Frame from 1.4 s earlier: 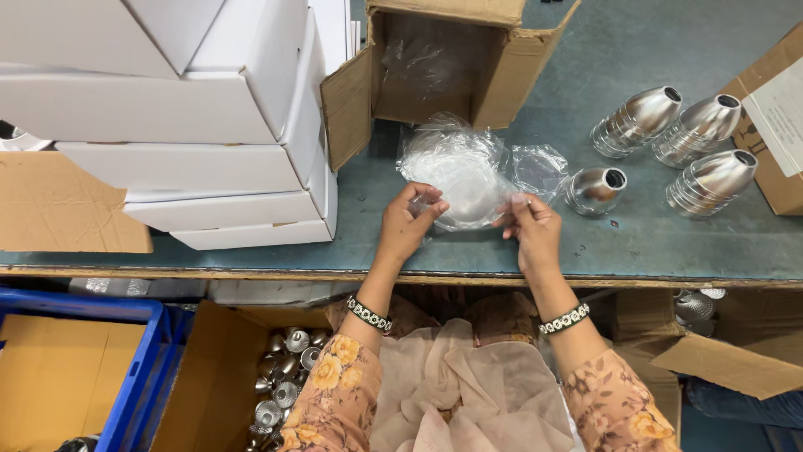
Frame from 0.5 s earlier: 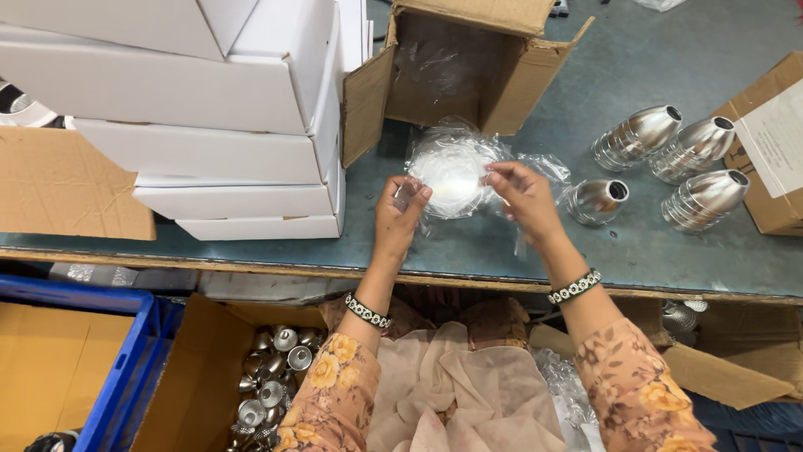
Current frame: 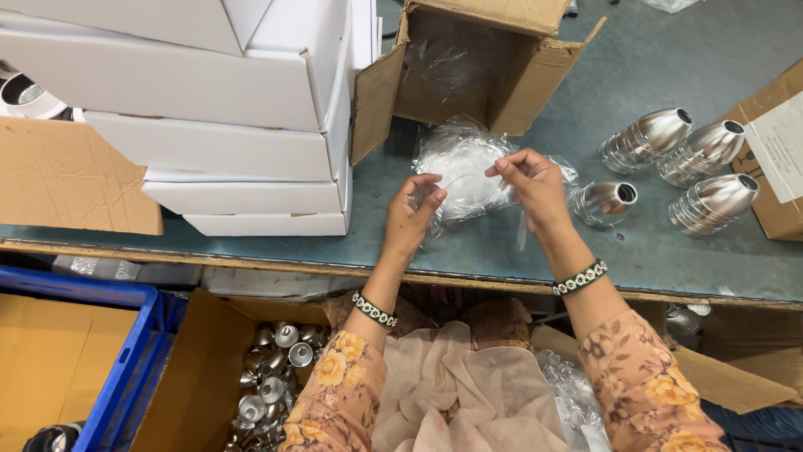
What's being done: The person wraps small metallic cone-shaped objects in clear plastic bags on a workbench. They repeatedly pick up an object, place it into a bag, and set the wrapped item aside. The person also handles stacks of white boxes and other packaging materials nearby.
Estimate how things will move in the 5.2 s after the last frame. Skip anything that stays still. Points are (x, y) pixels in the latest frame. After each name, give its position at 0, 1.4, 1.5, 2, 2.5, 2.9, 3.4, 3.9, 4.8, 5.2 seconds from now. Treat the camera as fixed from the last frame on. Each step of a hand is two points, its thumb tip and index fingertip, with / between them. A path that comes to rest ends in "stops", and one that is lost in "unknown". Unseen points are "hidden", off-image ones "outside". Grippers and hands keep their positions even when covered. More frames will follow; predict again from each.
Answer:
clear round plastic piece: (470, 186) (592, 150) (589, 149) (583, 154) (562, 166) (534, 189) hidden hidden hidden hidden
crumpled clear plastic film: hidden hidden hidden hidden hidden (552, 218) (565, 230) (561, 254) (558, 251) (523, 254)
left hand: (444, 193)/(440, 181) (531, 183)/(527, 167) (528, 194)/(524, 179) (512, 211)/(512, 200) (513, 213)/(511, 203) (511, 209)/(509, 203) (491, 193)/(489, 194) (530, 152)/(526, 147) (476, 222)/(450, 166) (459, 203)/(449, 187)
right hand: (500, 162)/(500, 167) (607, 132)/(611, 137) (609, 129)/(613, 134) (612, 129)/(617, 129) (594, 126)/(603, 129) (562, 148)/(571, 155) (601, 170)/(589, 176) (593, 224)/(603, 226) (589, 219)/(587, 207) (532, 210)/(528, 199)

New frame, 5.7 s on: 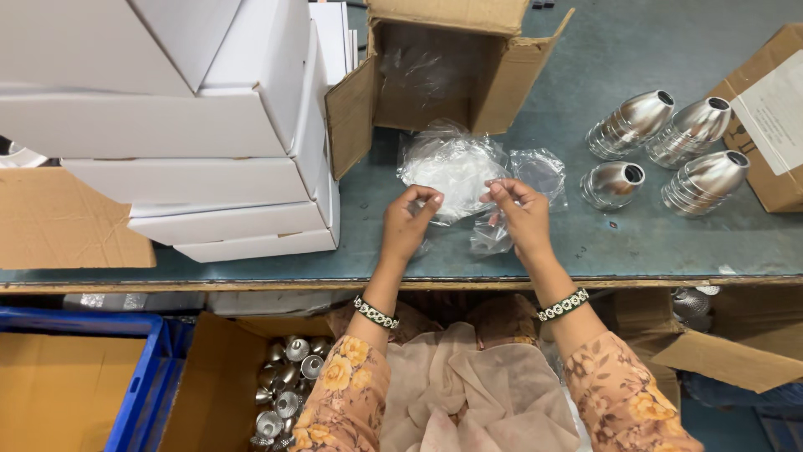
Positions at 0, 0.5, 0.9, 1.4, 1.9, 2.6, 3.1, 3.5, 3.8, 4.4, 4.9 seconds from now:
clear round plastic piece: (462, 196) (466, 200) (481, 178) (539, 176) (539, 176) (539, 176) (539, 176) hidden hidden hidden hidden
clear round plastic piece: hidden hidden hidden hidden hidden (427, 212) (438, 205) (503, 161) (543, 172) (542, 179) (542, 179)
crumpled clear plastic film: (491, 235) (488, 242) (587, 244) (576, 249) (568, 247) (488, 254) (460, 257) (509, 218) (563, 215) (573, 196) (427, 206)
left hand: (439, 197)/(438, 196) (445, 201)/(445, 198) (478, 181)/(478, 177) (509, 152)/(500, 136) (437, 200)/(410, 163) (421, 193)/(424, 192) (436, 201)/(436, 195) (421, 193)/(424, 188) (423, 194)/(427, 188) (420, 192)/(423, 185) (413, 213)/(421, 206)
right hand: (494, 186)/(486, 185) (497, 196)/(485, 197) (625, 216)/(634, 224) (616, 213)/(627, 209) (587, 208)/(587, 212) (480, 213)/(483, 191) (440, 232)/(455, 182) (519, 177)/(515, 173) (576, 163)/(574, 163) (607, 158)/(616, 168) (425, 202)/(425, 198)

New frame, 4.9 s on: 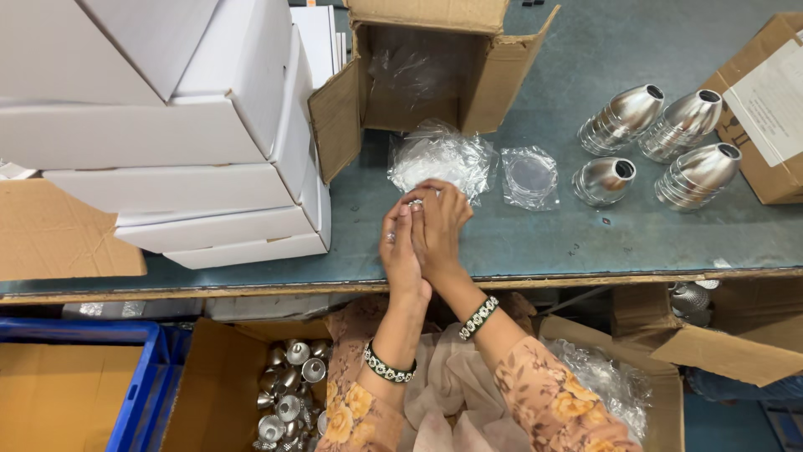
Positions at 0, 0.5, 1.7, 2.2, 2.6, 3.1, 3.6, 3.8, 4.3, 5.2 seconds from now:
clear round plastic piece: hidden (446, 185) (454, 217) (440, 216) (449, 209) (451, 199) (532, 173) stops
crumpled clear plastic film: (415, 206) (389, 225) (412, 227) (409, 235) (412, 238) (415, 225) hidden hidden hidden hidden
crumpled clear plastic film: hidden hidden hidden hidden hidden (545, 221) (580, 250) (584, 244) (564, 248) (547, 251)
left hand: (401, 213)/(410, 206) (398, 195)/(395, 203) (434, 213)/(430, 209) (419, 204)/(421, 206) (426, 215)/(428, 216) (430, 200)/(430, 203) (511, 158)/(499, 161) (492, 154)/(478, 152) (434, 199)/(394, 162) (393, 162)/(386, 163)
right hand: (412, 202)/(413, 197) (452, 197)/(473, 171) (472, 194)/(472, 189) (473, 201)/(467, 199) (477, 201)/(474, 205) (579, 210)/(578, 209) (601, 215)/(603, 225) (598, 214)/(611, 217) (570, 218)/(578, 211) (548, 219)/(549, 210)

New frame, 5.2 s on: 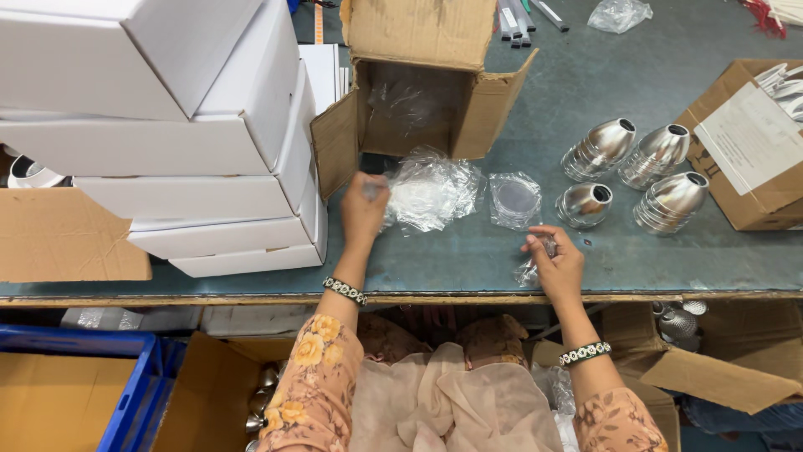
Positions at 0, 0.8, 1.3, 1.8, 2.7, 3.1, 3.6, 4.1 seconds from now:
crumpled clear plastic film: (529, 267) (529, 271) (478, 262) (493, 250) (465, 320) (443, 417) (532, 345) (576, 376)
clear plastic bag: hidden (420, 191) (433, 211) (413, 207) (424, 233) (437, 231) (450, 246) (578, 373)
left hand: (385, 183)/(379, 183) (413, 176)/(404, 172) (442, 194)/(440, 189) (403, 181)/(403, 178) (388, 215)/(397, 200) (439, 236)/(428, 205) (448, 221)/(442, 226) (589, 382)/(585, 370)
right hand: (529, 238)/(531, 229) (526, 241)/(528, 233) (466, 227)/(477, 208) (491, 217)/(494, 210) (442, 314)/(444, 301) (412, 383)/(416, 376) (538, 327)/(524, 322) (587, 378)/(565, 358)

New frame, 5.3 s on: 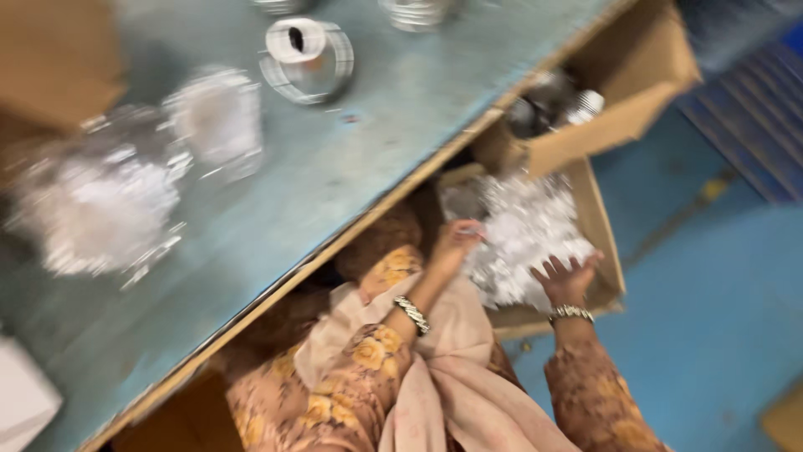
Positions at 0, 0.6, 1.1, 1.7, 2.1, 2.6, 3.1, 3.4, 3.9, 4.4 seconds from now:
clear round plastic piece: hidden hidden (94, 237) (191, 264) (204, 249) (210, 242) (225, 223) (190, 159) (238, 136) (238, 136)
thin clear plastic film: hidden hidden hidden hidden hidden hidden hidden (331, 210) (334, 235) (353, 228)
left hand: (483, 235)/(479, 224) (114, 263)/(45, 237) (135, 217)/(57, 205) (177, 260)/(164, 244) (192, 254)/(185, 239) (188, 255)/(193, 242) (196, 241)/(197, 232) (192, 169)/(194, 158) (166, 130)/(133, 111) (191, 203)/(96, 161)
right hand: (607, 250)/(572, 253) (429, 248)/(427, 243) (265, 252)/(264, 250) (242, 232)/(242, 223) (261, 215)/(255, 199) (267, 207)/(265, 181) (305, 176)/(305, 174) (356, 178)/(367, 197) (359, 194)/(370, 206) (372, 185)/(360, 186)

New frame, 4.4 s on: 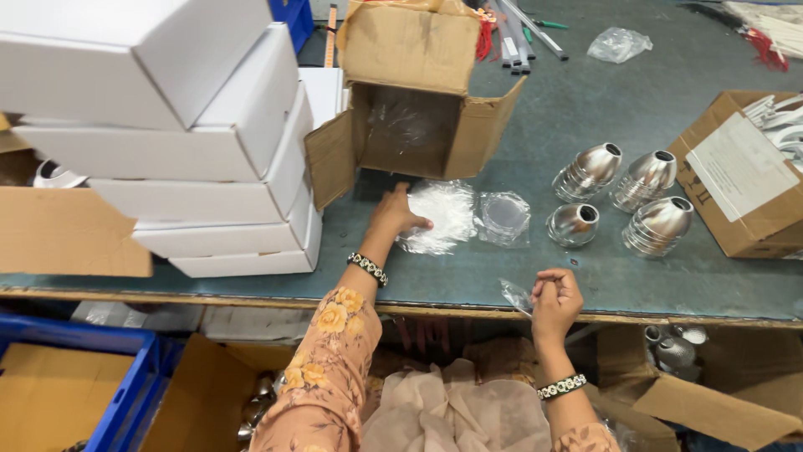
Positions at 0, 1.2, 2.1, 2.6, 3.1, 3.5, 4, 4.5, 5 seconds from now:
thin clear plastic film: (517, 296) (451, 271) (455, 286) (461, 283) (522, 243) (505, 269) (510, 265) (550, 265) (543, 272)
clear round plastic piece: hidden (431, 238) (444, 249) (437, 261) (422, 258) (428, 252) (480, 261) (396, 239) hidden
left hand: (431, 227)/(403, 182) (432, 229)/(431, 210) (431, 247)/(428, 237) (405, 237)/(409, 235) (395, 237)/(400, 233) (399, 234)/(404, 229) (470, 237)/(474, 232) (370, 228)/(375, 224) (380, 234)/(379, 231)
right hand: (547, 279)/(542, 274) (457, 249)/(455, 240) (473, 255)/(476, 249) (471, 256)/(469, 257) (537, 212)/(540, 214) (526, 233)/(534, 227) (540, 254)/(546, 252) (527, 282)/(551, 253) (430, 248)/(440, 222)

